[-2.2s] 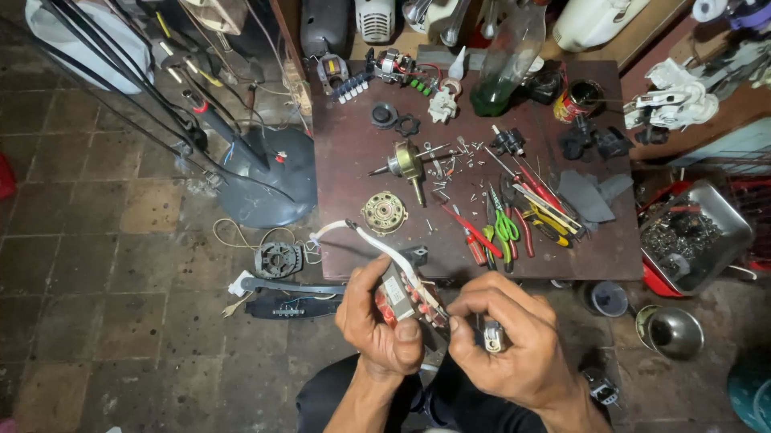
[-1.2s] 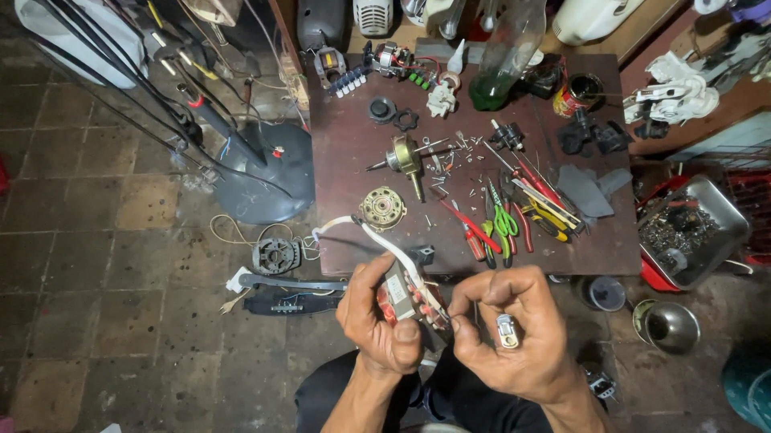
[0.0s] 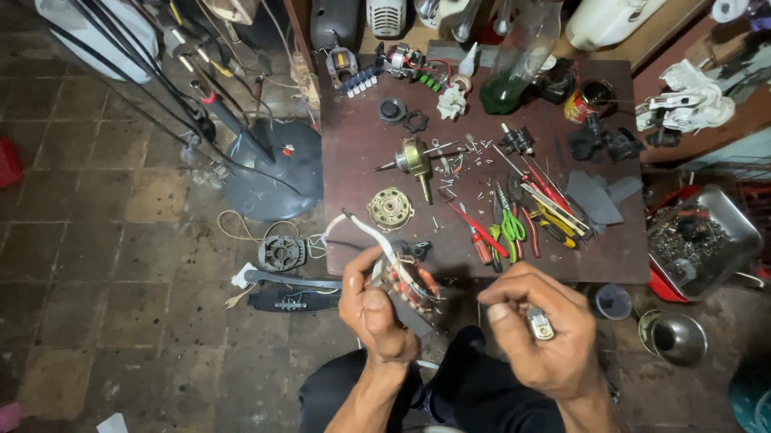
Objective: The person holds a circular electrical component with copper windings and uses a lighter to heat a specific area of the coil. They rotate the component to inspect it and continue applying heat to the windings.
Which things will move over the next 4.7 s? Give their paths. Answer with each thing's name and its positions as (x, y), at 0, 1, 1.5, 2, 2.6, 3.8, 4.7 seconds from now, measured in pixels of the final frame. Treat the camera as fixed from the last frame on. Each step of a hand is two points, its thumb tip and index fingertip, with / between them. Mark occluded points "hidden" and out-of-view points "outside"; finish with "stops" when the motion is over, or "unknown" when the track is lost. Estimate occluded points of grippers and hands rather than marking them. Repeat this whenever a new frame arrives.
motor stator with copper windings: (408, 292) (423, 292) (426, 294) (427, 296) (428, 295) (424, 293) (420, 291)
orange lighter with metal top: (537, 322) (504, 306) (506, 310) (520, 306) (519, 290) (497, 313) (495, 318)
left hand: (377, 291)/(389, 249) (389, 274)/(419, 258) (392, 274)/(424, 261) (395, 278)/(422, 261) (397, 273)/(424, 262) (388, 277)/(418, 259) (382, 275)/(415, 258)
right hand: (495, 303)/(486, 304) (465, 286)/(463, 288) (470, 290)/(465, 289) (473, 291)/(472, 293) (469, 280)/(476, 283) (460, 289)/(464, 290) (454, 289)/(461, 289)

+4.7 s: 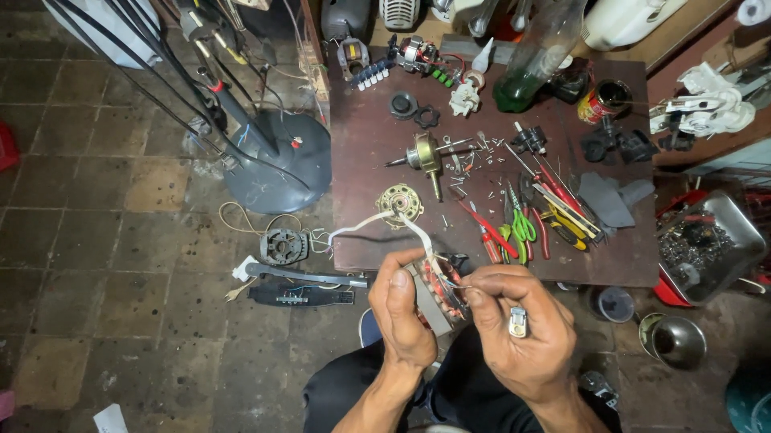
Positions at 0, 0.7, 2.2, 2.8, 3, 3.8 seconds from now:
orange lighter with metal top: (517, 322) (520, 350) (491, 418) (481, 414) (485, 413) (498, 417)
left hand: (400, 275)/(430, 257) (397, 279)/(430, 250) (383, 311)/(410, 238) (379, 305)/(411, 238) stops
right hand: (474, 292)/(481, 291) (465, 313)/(474, 305) (440, 355)/(454, 364) (433, 359)/(446, 364) (435, 360)/(447, 359) (446, 368)/(461, 362)

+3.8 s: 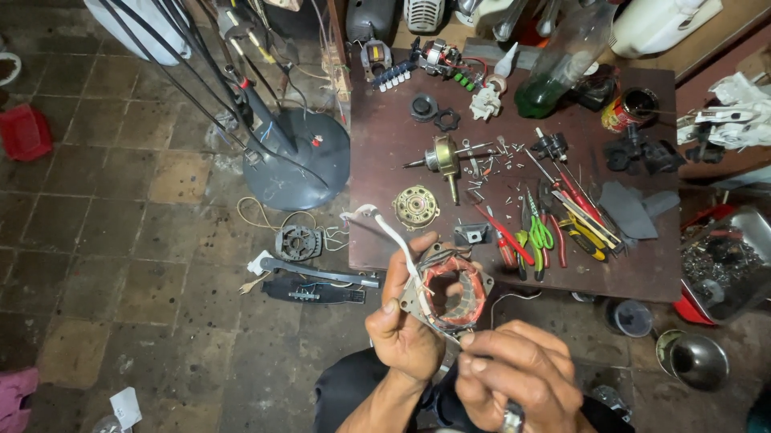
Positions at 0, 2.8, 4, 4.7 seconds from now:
motor stator with copper windings: (448, 290) (400, 232) (447, 286) (447, 288)
orange lighter with metal top: (512, 419) (579, 432) (535, 361) (554, 360)
left hand: (399, 300)/(432, 238) (357, 253)/(377, 208) (412, 282)/(424, 254) (397, 270)/(469, 279)
right hand: (461, 367)/(476, 362) (530, 371)/(540, 349) (482, 315)/(513, 315) (492, 320)/(529, 320)

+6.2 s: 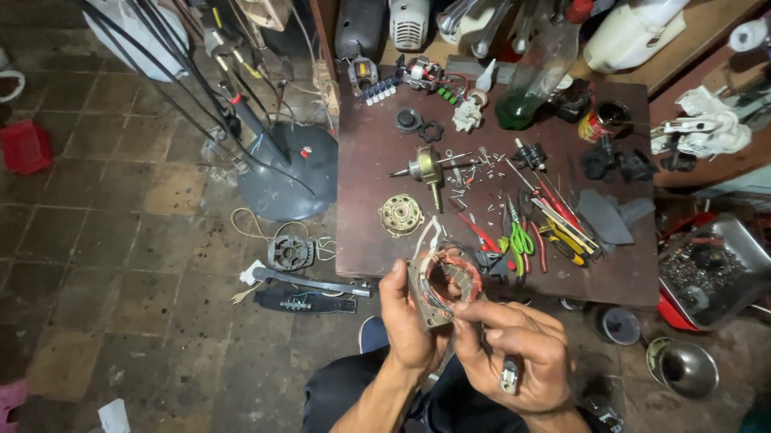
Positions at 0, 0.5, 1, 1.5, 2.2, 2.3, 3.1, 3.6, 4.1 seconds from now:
motor stator with copper windings: (447, 283) (438, 291) (431, 293) (427, 300) (429, 294) (429, 294) (416, 309) (422, 321) (426, 310)
orange lighter with metal top: (510, 375) (502, 391) (493, 396) (484, 411) (493, 402) (493, 398) (460, 415) stops
left hand: (397, 261)/(451, 256) (386, 275)/(446, 242) (377, 284)/(431, 239) (375, 287)/(439, 245) (375, 288)/(428, 239) (375, 290)/(424, 239) (358, 307)/(403, 253) (370, 298)/(418, 262) (373, 293)/(423, 249)
right hand: (457, 325)/(502, 338) (451, 341)/(490, 350) (444, 346)/(480, 354) (430, 354)/(469, 371) (438, 347)/(475, 359) (438, 345)/(476, 357) (420, 358)/(448, 381) (413, 374)/(428, 384) (420, 354)/(442, 379)

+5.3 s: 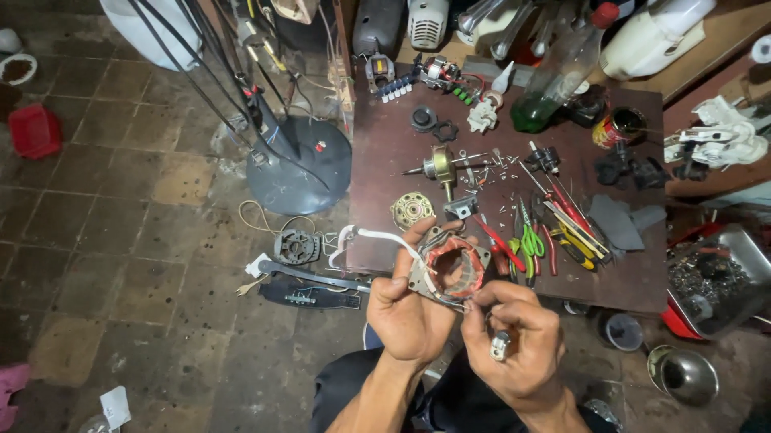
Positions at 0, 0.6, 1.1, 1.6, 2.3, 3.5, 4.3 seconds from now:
motor stator with copper windings: (452, 267) (445, 262) (442, 262) (441, 260) (442, 265) (437, 270) (432, 271)
orange lighter with metal top: (500, 344) (482, 327) (472, 320) (474, 314) (480, 324) (477, 334) (500, 348)
left hand: (404, 281)/(432, 224) (404, 277)/(425, 220) (401, 275)/(419, 221) (402, 274)/(418, 224) (408, 286)/(416, 226) (401, 296)/(411, 232) (394, 297)/(404, 231)
right hand: (470, 315)/(504, 317) (474, 301)/(488, 305) (481, 311)/(478, 302) (487, 317)/(475, 299) (480, 303)/(483, 306) (462, 307)/(480, 314) (463, 310)/(497, 319)

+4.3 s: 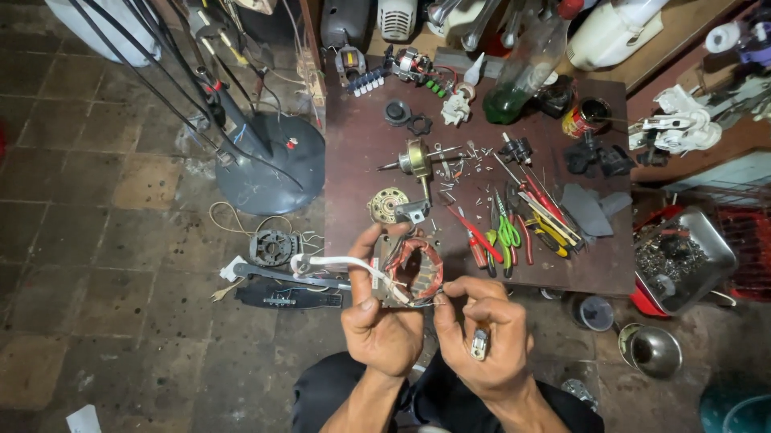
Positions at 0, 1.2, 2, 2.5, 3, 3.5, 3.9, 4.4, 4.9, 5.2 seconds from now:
motor stator with copper windings: (408, 269) (425, 264) (424, 262) (421, 263) (424, 265) (420, 264) stops
orange lighter with metal top: (479, 344) (509, 310) (497, 329) (497, 316) (495, 312) (504, 307) (497, 329) (495, 335) (507, 324) (494, 322)
left hand: (371, 300)/(379, 230) (381, 277)/(400, 225) (387, 284)/(391, 232) (382, 280)/(387, 232) (393, 289)/(384, 236) (389, 289)/(379, 238) (378, 283)/(389, 232) (376, 282)/(391, 237) (378, 288)/(383, 233) (374, 288)/(375, 231)
right hand: (441, 307)/(475, 315) (455, 294)/(495, 297) (457, 287)/(482, 317) (451, 284)/(464, 289) (460, 288)/(466, 291) (454, 283)/(463, 288) (445, 296)/(462, 308) (446, 294)/(461, 301) (456, 291)/(469, 284) (451, 291)/(458, 282)

